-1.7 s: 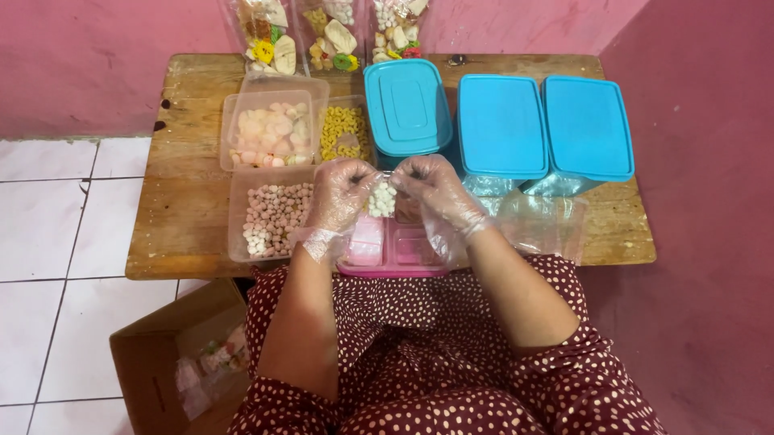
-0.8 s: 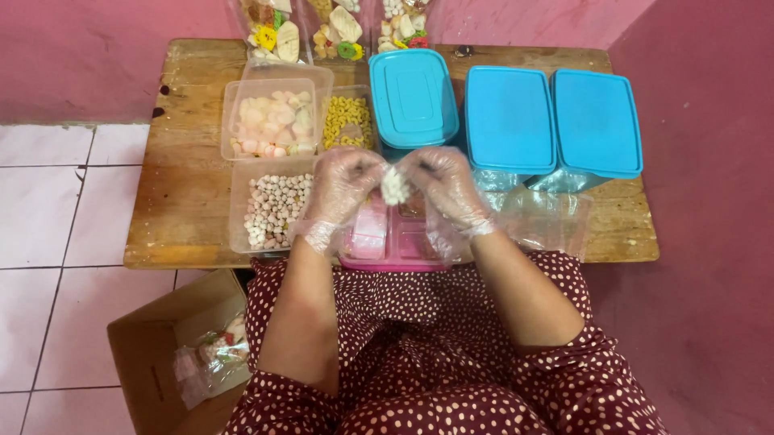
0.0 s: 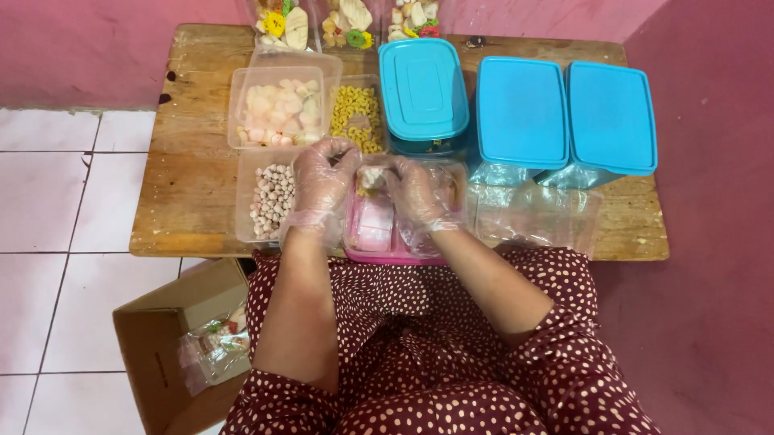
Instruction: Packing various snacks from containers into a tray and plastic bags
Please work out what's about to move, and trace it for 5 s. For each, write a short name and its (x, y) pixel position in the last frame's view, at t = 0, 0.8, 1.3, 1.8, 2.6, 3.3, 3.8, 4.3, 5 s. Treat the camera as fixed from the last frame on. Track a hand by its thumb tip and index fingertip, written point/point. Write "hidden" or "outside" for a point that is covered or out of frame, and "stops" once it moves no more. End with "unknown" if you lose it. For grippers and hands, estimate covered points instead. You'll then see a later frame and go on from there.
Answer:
clear zip-top plastic bag: (538, 219) (538, 219) (538, 219) (538, 219) (559, 221) (533, 225) (724, 161) (513, 144) (479, 168)
left hand: (361, 153)/(358, 147) (363, 156)/(354, 146) (347, 133)/(344, 143) (369, 139)/(364, 141) (381, 141)/(377, 141) (389, 139)/(385, 140) (425, 153)/(425, 157) (425, 156)/(392, 101) (400, 157)/(399, 113)
right hand: (375, 171)/(372, 163) (399, 177)/(398, 159) (546, 183)/(545, 180) (491, 245)/(529, 211) (497, 263)/(524, 209) (528, 265)/(538, 244) (661, 222)/(663, 210) (484, 205)/(466, 183) (501, 129)/(497, 129)

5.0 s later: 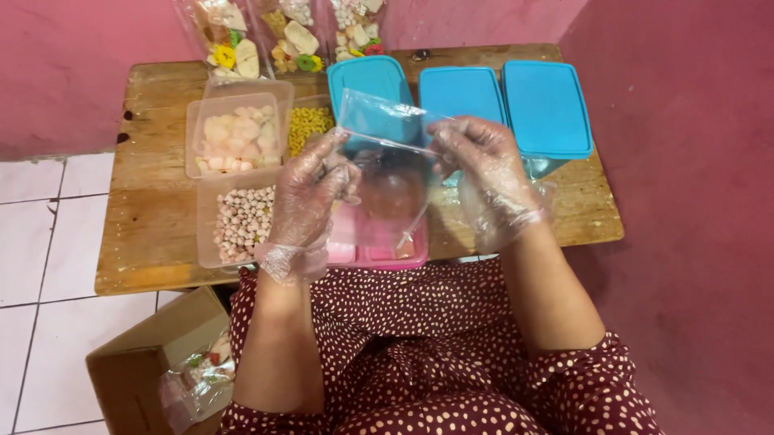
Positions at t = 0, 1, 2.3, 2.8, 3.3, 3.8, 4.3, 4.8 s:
clear zip-top plastic bag: (385, 169) (344, 133) (368, 134) (355, 128) (324, 182) (342, 160) (331, 190) (349, 190)
left hand: (349, 169)/(341, 128) (365, 173)/(355, 148) (373, 183)/(361, 141) (358, 169)/(343, 134) (380, 180)/(370, 189) (405, 185)/(350, 142) (381, 198)/(360, 140) (387, 186)/(370, 150)
right hand: (437, 133)/(434, 134) (362, 196)/(355, 169) (371, 187)/(377, 192) (363, 209)/(360, 194) (368, 159)/(372, 155) (388, 142)/(378, 136) (386, 189)/(374, 182) (388, 183)/(377, 173)

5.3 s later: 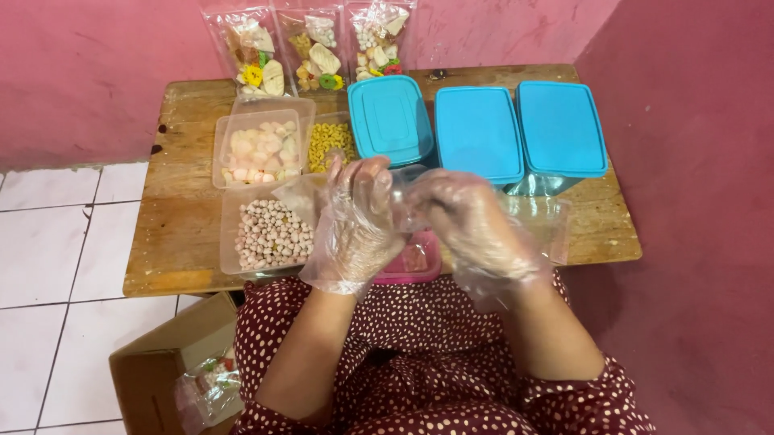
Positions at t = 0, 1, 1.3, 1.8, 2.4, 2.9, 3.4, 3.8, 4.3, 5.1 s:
clear zip-top plastic bag: (353, 197) (393, 132) (355, 173) (363, 169) (371, 168) (360, 185) (265, 175) (185, 178) (193, 169) (192, 152)
left hand: (396, 205)/(390, 165) (355, 167)/(290, 144) (351, 166)/(386, 168) (417, 182)/(399, 171) (395, 185)/(406, 170) (375, 161)/(377, 166) (239, 153)/(277, 139) (142, 177)/(170, 156) (126, 180)/(172, 155) (180, 145)/(140, 170)
right hand: (425, 204)/(407, 208) (432, 169)/(429, 119) (347, 192)/(316, 161) (318, 173)/(295, 149) (328, 180)/(311, 164) (365, 179)/(351, 171) (527, 148)/(524, 129) (378, 183)/(371, 171) (286, 187)/(296, 181) (298, 147)/(296, 114)

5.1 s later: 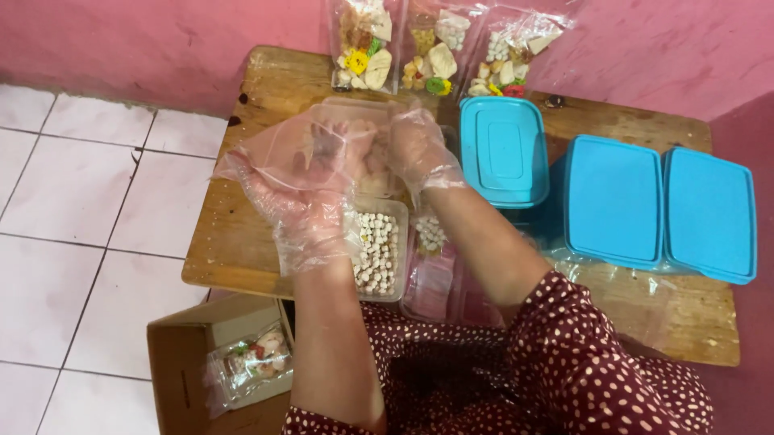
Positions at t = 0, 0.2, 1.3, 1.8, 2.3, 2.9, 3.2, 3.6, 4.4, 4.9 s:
translucent container lid: (357, 139) (360, 140) (501, 163) (442, 156) stops
pale pink cracker: hidden hidden hidden hidden hidden (370, 73) (340, 113) hidden hidden hidden
left hand: (284, 140)/(240, 164) (247, 153)/(207, 157) (240, 153)/(296, 132) (253, 169)/(301, 124) (248, 144)/(312, 127) (243, 151)/(296, 136) (246, 146)/(303, 131) (240, 148)/(298, 132) (246, 152)/(318, 136) (238, 154)/(292, 117)
right hand: (386, 148)/(390, 110) (399, 142)/(405, 100) (564, 131)/(587, 80) (332, 156)/(333, 161) (354, 149)/(351, 148) (361, 96)/(375, 110) (334, 110)/(323, 128) (355, 86)/(351, 98) (379, 117)/(351, 126) (397, 91)/(391, 89)

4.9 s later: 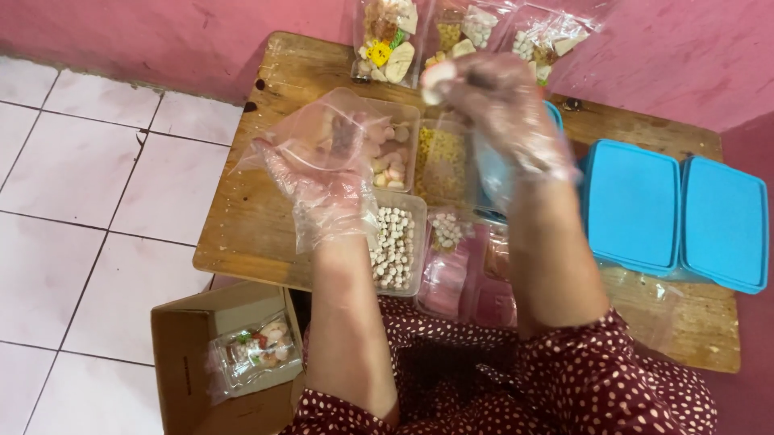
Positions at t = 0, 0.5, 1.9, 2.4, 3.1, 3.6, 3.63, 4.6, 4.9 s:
clear zip-top plastic bag: (317, 137) (328, 137) (331, 140) (334, 140) (332, 144) (327, 144) (325, 144) (304, 141) (305, 139)
translucent container lid: (466, 163) (466, 163) (466, 163) (466, 163) (477, 164) (473, 155) (473, 156) (378, 145) (379, 141)
pale pink cracker: hidden (336, 133) (329, 136) (334, 141) (327, 142) (324, 140) (322, 140) (304, 125) (305, 125)
white cracker with pink edge: (435, 82) (367, 115) (331, 136) (334, 144) (325, 147) (321, 146) (318, 146) (301, 132) (302, 132)
pale white cracker: hidden hidden hidden (448, 94) (335, 147) (331, 146) (329, 146) (302, 137) (302, 137)
left hand: (261, 142)/(312, 108) (275, 139)/(321, 125) (277, 143)/(355, 109) (282, 138)/(343, 112) (287, 137)/(354, 109) (276, 139)/(346, 99) (273, 140)/(343, 100) (252, 162)/(319, 99) (250, 169)/(332, 100)
right hand: (432, 86)/(427, 83) (375, 114)/(355, 117) (383, 122)/(356, 114) (456, 90)/(441, 106) (505, 225)/(495, 175) (495, 206)/(500, 197) (496, 203)/(501, 196) (347, 177)/(355, 158) (351, 166)/(362, 151)

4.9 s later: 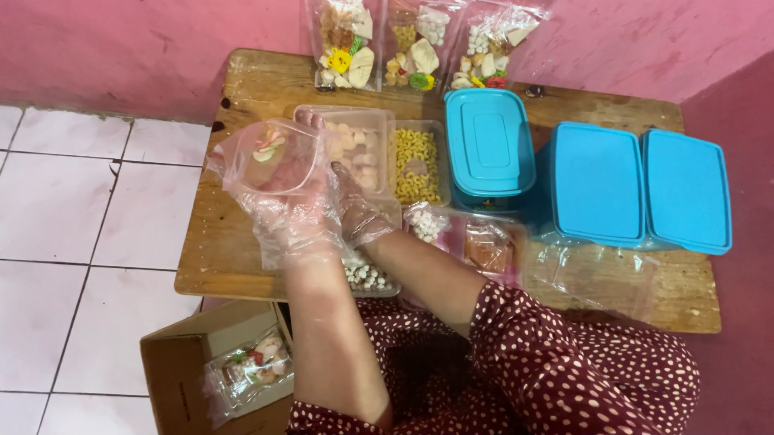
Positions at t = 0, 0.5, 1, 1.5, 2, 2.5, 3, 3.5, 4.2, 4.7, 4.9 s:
clear zip-top plastic bag: (270, 157) (280, 164) (343, 180) (384, 185) (384, 174) (372, 158) (413, 169) (420, 166) (425, 176) (438, 171) (442, 176)
translucent container lid: (343, 151) (358, 161) stops
blue rectangular lid: (687, 190) (687, 190) (687, 190) (644, 173) (646, 173) (648, 170) (740, 172) (700, 307) (602, 278) (621, 286) (621, 286)
white cracker with pink edge: (266, 150) (282, 155) (353, 177) (384, 180) (392, 178) (399, 175) (406, 173) (412, 166) (416, 175) (430, 171) (430, 174)
pale white cracker: (266, 155) (281, 158) (355, 182) (383, 185) (392, 182) (401, 179) (409, 176) (413, 170) (416, 180) (430, 176) (430, 179)
left hand: (217, 193)/(293, 115) (239, 168)/(302, 129) (298, 182)/(357, 148) (352, 190)/(393, 154) (362, 151)/(399, 145) (394, 115)/(414, 123) (382, 154)/(412, 147) (378, 156)/(444, 147) (376, 167)/(424, 154) (393, 164)/(437, 157) (404, 158)/(445, 154)
right hand: (320, 178)/(332, 162) (376, 206)/(384, 186) (681, 218)/(706, 205) (687, 209)/(691, 208) (693, 205)/(691, 203) (703, 200)/(708, 194) (767, 227)/outside (757, 294)/(756, 282) (636, 250)/(645, 247) (646, 188)/(652, 178) (613, 201)/(613, 195)

